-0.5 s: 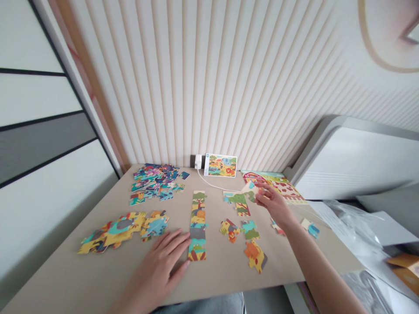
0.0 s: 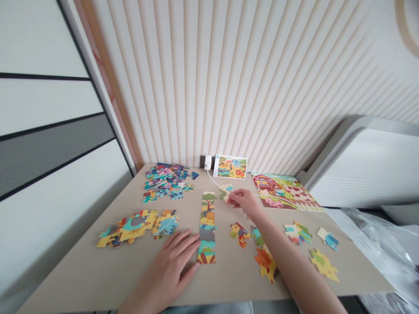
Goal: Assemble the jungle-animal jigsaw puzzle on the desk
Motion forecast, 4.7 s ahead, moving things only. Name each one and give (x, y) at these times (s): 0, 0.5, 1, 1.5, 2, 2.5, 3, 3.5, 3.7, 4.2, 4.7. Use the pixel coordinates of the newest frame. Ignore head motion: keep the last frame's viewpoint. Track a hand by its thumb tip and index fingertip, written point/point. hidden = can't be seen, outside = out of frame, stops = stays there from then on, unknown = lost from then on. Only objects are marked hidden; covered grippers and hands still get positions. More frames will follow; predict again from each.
left hand: (194, 262)/(204, 242) (194, 263)/(204, 241) (195, 262)/(206, 240) (202, 214)/(206, 208) (205, 203)/(210, 195) (204, 203)/(212, 197) (209, 203)/(214, 199) (212, 207)/(217, 204) (210, 208)/(216, 203) (209, 208)/(215, 202) (211, 215)/(216, 211)
right hand: (228, 195)/(232, 197) (224, 201)/(227, 205) (221, 204)/(219, 199) (223, 204)/(219, 200) (226, 204)/(218, 203) (227, 203)/(220, 203) (225, 204)/(218, 203) (261, 195)/(257, 191) (257, 208)/(253, 202) (258, 212)/(255, 205) (263, 206)/(259, 202)

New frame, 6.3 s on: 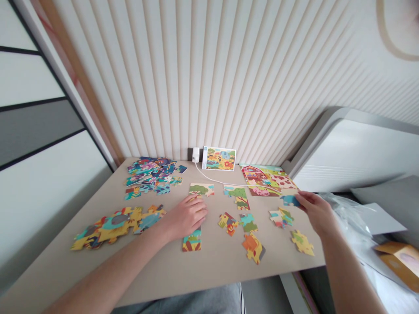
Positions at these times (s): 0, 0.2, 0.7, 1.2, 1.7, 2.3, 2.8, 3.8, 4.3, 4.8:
cream and blue puzzle piece: (290, 199) (245, 190) (218, 189) stops
puzzle corner section with green tree: (238, 194) (238, 194) (238, 194) (238, 194) (238, 194) (238, 194) (231, 190) (229, 191) hidden hidden
left hand: (205, 217)/(209, 217) (204, 216)/(208, 214) (201, 212)/(203, 204) stops
right hand: (289, 194)/(289, 191) (249, 186)/(249, 181) (224, 186)/(222, 182) (225, 187)/(223, 184) (223, 186)/(223, 184) (216, 190)/(215, 188) (226, 192)/(227, 183) (224, 195)/(225, 187) (221, 195)/(217, 193) (222, 195)/(218, 192)

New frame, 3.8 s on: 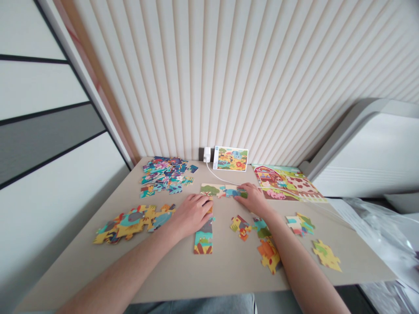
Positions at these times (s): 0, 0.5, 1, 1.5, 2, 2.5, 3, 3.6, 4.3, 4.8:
right hand: (236, 196)/(237, 188) (233, 197)/(229, 194) (234, 196)/(229, 193) (235, 195)/(232, 189) stops

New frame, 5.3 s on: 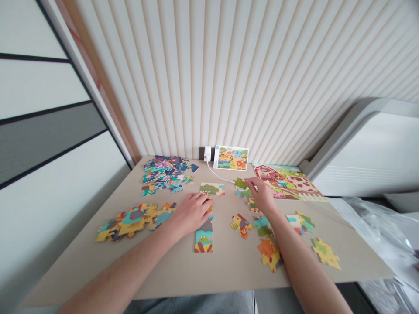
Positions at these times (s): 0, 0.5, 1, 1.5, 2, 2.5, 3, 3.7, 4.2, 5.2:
long strip of joined puzzle pieces: (206, 222) (206, 222) (206, 222) (206, 222) (206, 222) (206, 222) (206, 222) (206, 223) (200, 224) (194, 225)
cream and blue puzzle piece: (242, 184) (230, 201) (230, 201) (230, 201) (233, 196) (230, 190) (229, 190) (229, 189) (225, 196) (224, 196)
left hand: (211, 211)/(214, 204) (211, 211)/(214, 205) (213, 211)/(215, 205) (212, 210)/(215, 206) (211, 210)/(215, 205) (211, 210)/(214, 205) (211, 210)/(214, 205) (216, 210)/(221, 195) (211, 210)/(216, 197) (207, 211)/(215, 196)
right hand: (248, 182)/(243, 182) (238, 205)/(234, 204) (237, 208)/(233, 203) (236, 209)/(232, 198) (237, 203)/(233, 191) (235, 195)/(229, 189) (233, 195)/(228, 189) (232, 193)/(229, 189) (230, 202)/(226, 201) (233, 205)/(226, 199)

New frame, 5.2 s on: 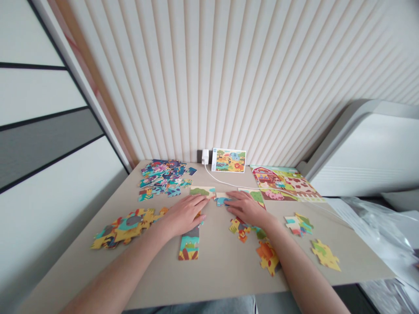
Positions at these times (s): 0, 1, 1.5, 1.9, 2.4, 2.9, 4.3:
cream and blue puzzle piece: (222, 199) (230, 192) stops
puzzle corner section with green tree: (255, 196) (243, 193) (243, 194) (243, 194) (244, 194) (247, 196) (256, 198)
left hand: (205, 215)/(213, 200) (205, 215)/(213, 202) (205, 215)/(212, 203) (205, 215)/(213, 202) (205, 215)/(212, 203) (205, 215)/(213, 202) (188, 196)/(194, 193)
right hand: (231, 208)/(224, 203) (236, 196)/(234, 190) (236, 197)/(235, 192) (237, 197)/(236, 194) (239, 197)/(236, 197) (244, 194)/(239, 190) (294, 230)/(288, 210)

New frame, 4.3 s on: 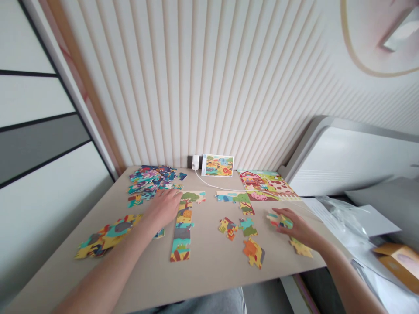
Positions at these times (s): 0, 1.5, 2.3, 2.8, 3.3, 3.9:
cream, teal and pink puzzle piece: (273, 219) (205, 196) stops
left hand: (178, 200)/(184, 197) (179, 209)/(196, 201) stops
right hand: (275, 226)/(270, 209) (212, 202)/(206, 198) (213, 202)/(209, 193) (214, 201)/(211, 190) (217, 202)/(215, 189) (221, 200)/(219, 190)

